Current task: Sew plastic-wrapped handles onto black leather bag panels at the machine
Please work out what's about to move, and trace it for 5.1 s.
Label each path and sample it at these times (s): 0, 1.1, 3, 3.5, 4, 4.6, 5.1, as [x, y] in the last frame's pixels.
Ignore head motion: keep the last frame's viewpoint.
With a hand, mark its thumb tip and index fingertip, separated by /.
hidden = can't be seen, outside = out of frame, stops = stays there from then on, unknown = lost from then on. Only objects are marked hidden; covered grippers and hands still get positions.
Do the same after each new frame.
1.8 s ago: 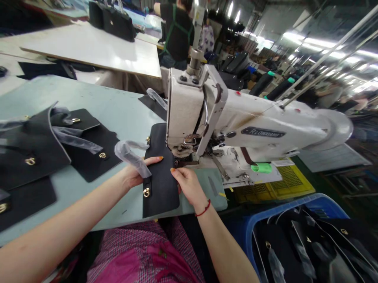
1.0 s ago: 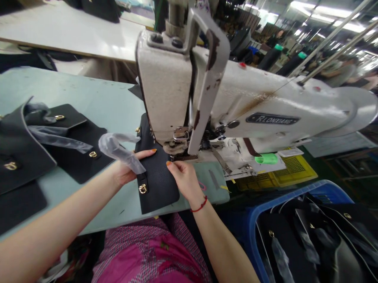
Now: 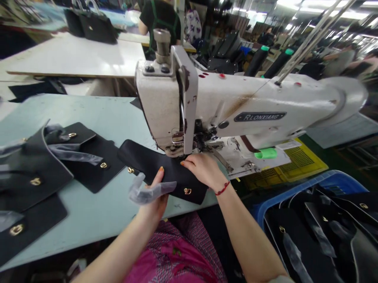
black leather bag panel with plastic-wrapped handle: [162, 171] [162, 170] [160, 172] [157, 169] [153, 160] [146, 152] [142, 155]
right hand: [182, 162]/[186, 170] [182, 160]/[186, 168] [178, 184]/[172, 196] [178, 181]/[173, 193] [175, 189]/[172, 202] [173, 191]/[170, 204] [174, 192]/[172, 203]

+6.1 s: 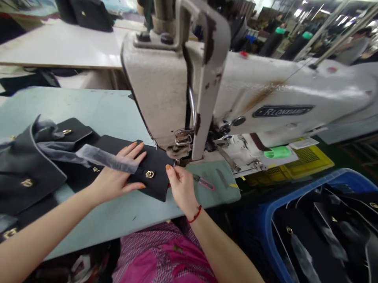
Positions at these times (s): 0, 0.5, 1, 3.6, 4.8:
black leather bag panel with plastic-wrapped handle: [133, 167] [129, 178] [130, 180] hidden [130, 206]
left hand: [143, 184]/[145, 156] [159, 190]/[162, 158] [163, 183]/[161, 154] unknown
right hand: [168, 165]/[175, 181] [174, 166]/[181, 180] [179, 177]/[187, 190] [176, 172]/[169, 185] [176, 188]/[176, 203]

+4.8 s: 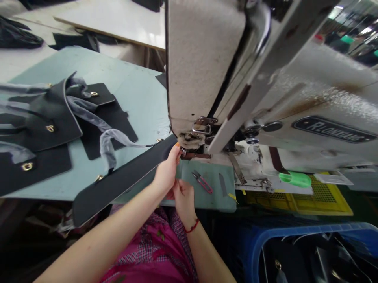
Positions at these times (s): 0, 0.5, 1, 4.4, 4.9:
black leather bag panel with plastic-wrapped handle: [127, 179] [141, 159] [129, 189] [162, 199] [156, 198]
left hand: [179, 145]/[181, 153] [157, 166]/[160, 154] unknown
right hand: [175, 178]/[169, 192] [180, 155]/[169, 163] [172, 150]/[173, 168] unknown

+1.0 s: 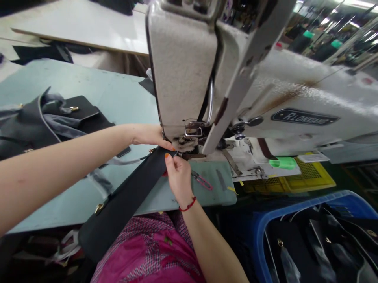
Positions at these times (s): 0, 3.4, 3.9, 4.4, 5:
black leather bag panel with plastic-wrapped handle: [129, 200] [164, 205] [158, 205] [160, 119] [160, 119]
black leather bag panel with plastic-wrapped handle: [30, 130] [30, 130] [30, 130] [69, 162] [116, 200]

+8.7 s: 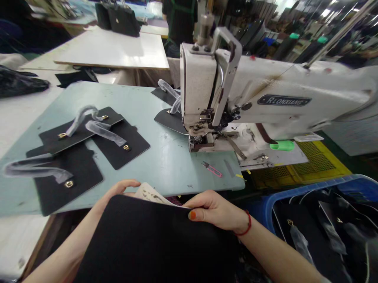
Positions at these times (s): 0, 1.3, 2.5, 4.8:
black leather bag panel with plastic-wrapped handle: [157, 242] [167, 222] [163, 215] [165, 148]
left hand: [135, 196]/[136, 182] [148, 209]/[147, 210] [152, 203]/[152, 215] [172, 161]/[168, 159]
right hand: [189, 214]/[174, 216] [176, 200]/[166, 205] [166, 194]/[160, 201] [182, 171]/[180, 181]

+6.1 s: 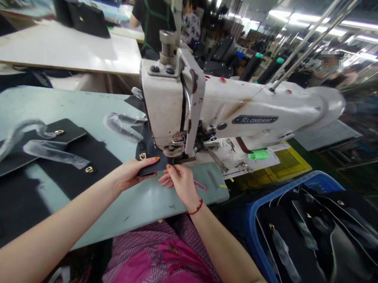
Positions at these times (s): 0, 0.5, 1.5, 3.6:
black leather bag panel with plastic-wrapped handle: [151, 149] [148, 149] [144, 144] [127, 183]
pink thread snips: [200, 186] [200, 186] [200, 186] [179, 174]
left hand: [159, 159]/[159, 159] [160, 158]/[158, 158] [155, 153]/[154, 156] [149, 130]/[146, 132]
right hand: [167, 163]/[163, 173] [167, 162]/[160, 177] [164, 158]/[153, 172] [172, 178]/[173, 180]

